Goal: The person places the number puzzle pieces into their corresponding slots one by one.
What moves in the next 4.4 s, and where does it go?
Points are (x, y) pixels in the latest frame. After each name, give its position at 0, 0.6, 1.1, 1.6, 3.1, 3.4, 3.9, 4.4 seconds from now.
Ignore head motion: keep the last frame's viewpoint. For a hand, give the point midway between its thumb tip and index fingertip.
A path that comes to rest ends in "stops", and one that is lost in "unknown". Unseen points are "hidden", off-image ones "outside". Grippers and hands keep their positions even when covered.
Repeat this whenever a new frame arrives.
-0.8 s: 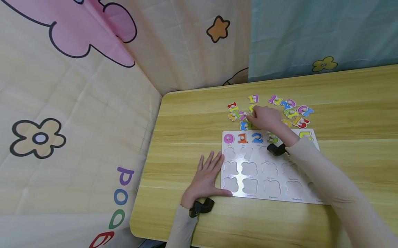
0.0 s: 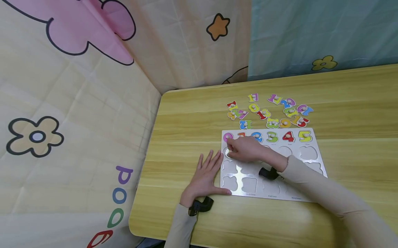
pink number 7 piece: (243, 114) (243, 114) (243, 114) (243, 114) (243, 114) (243, 114) (242, 114) (247, 132)
right hand: (230, 154) (227, 154) (228, 154) (228, 153) (239, 127) (242, 113) (245, 114) (248, 131)

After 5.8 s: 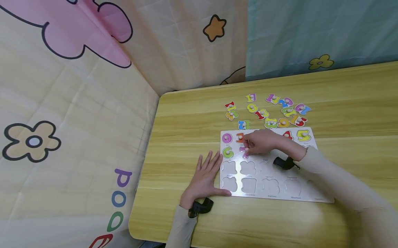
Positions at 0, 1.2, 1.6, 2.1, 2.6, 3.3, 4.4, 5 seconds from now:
yellow number 8 piece: (252, 107) (251, 108) (251, 103) (258, 140) (262, 150) stops
right hand: (246, 151) (253, 108) (254, 105) (261, 140) (264, 153) (263, 153) (273, 134) (283, 124)

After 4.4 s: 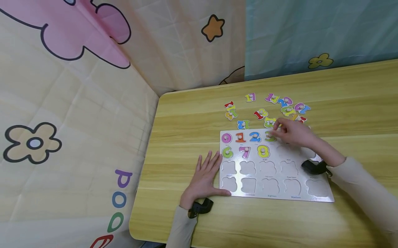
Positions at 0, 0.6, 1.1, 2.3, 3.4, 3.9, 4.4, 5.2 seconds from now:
orange number 9 piece: hidden (281, 123) (282, 122) (283, 151) stops
blue and pink number 10 piece: (302, 108) (302, 108) (302, 108) (302, 108) (302, 108) (300, 108) (303, 108) (304, 146)
right hand: (273, 133) (282, 123) (283, 124) (285, 155) (284, 130) (301, 106) (305, 107) (308, 146)

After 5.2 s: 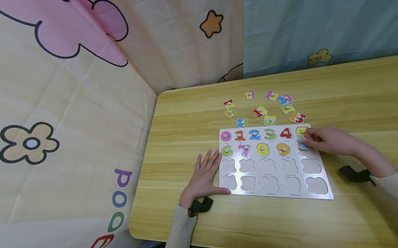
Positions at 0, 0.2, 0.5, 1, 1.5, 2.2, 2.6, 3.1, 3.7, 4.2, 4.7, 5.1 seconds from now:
yellow and red number 11 piece: (229, 104) (229, 104) (229, 104) (229, 104) (229, 104) (229, 104) (229, 104) (228, 103) (235, 105) (232, 148) (226, 165) (225, 164)
right hand: (308, 144) (307, 149) (305, 151) (306, 152) (305, 152) (269, 117) (237, 104) (228, 104) (238, 106) (234, 150) (227, 168) (226, 168)

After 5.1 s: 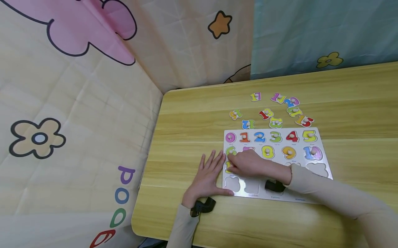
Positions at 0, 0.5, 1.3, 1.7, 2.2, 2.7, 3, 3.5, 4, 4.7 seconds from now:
green and blue number 12 piece: (248, 125) (248, 125) (248, 125) (248, 125) (248, 125) (248, 125) (247, 124) (251, 122) (251, 152) (248, 169)
right hand: (230, 170) (230, 170) (239, 160) (253, 144) (255, 122) (256, 122) (248, 126) (254, 124) (254, 152) (249, 170)

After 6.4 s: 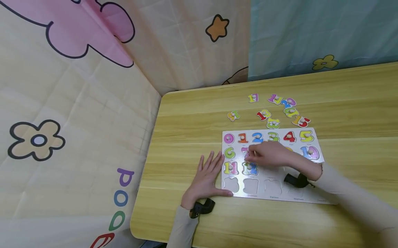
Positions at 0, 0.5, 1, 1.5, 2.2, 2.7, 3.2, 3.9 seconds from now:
yellow and green number 13 piece: (273, 123) (273, 123) (271, 125) (273, 132) (269, 168) stops
right hand: (250, 161) (275, 123) (274, 124) (275, 135) (270, 170) stops

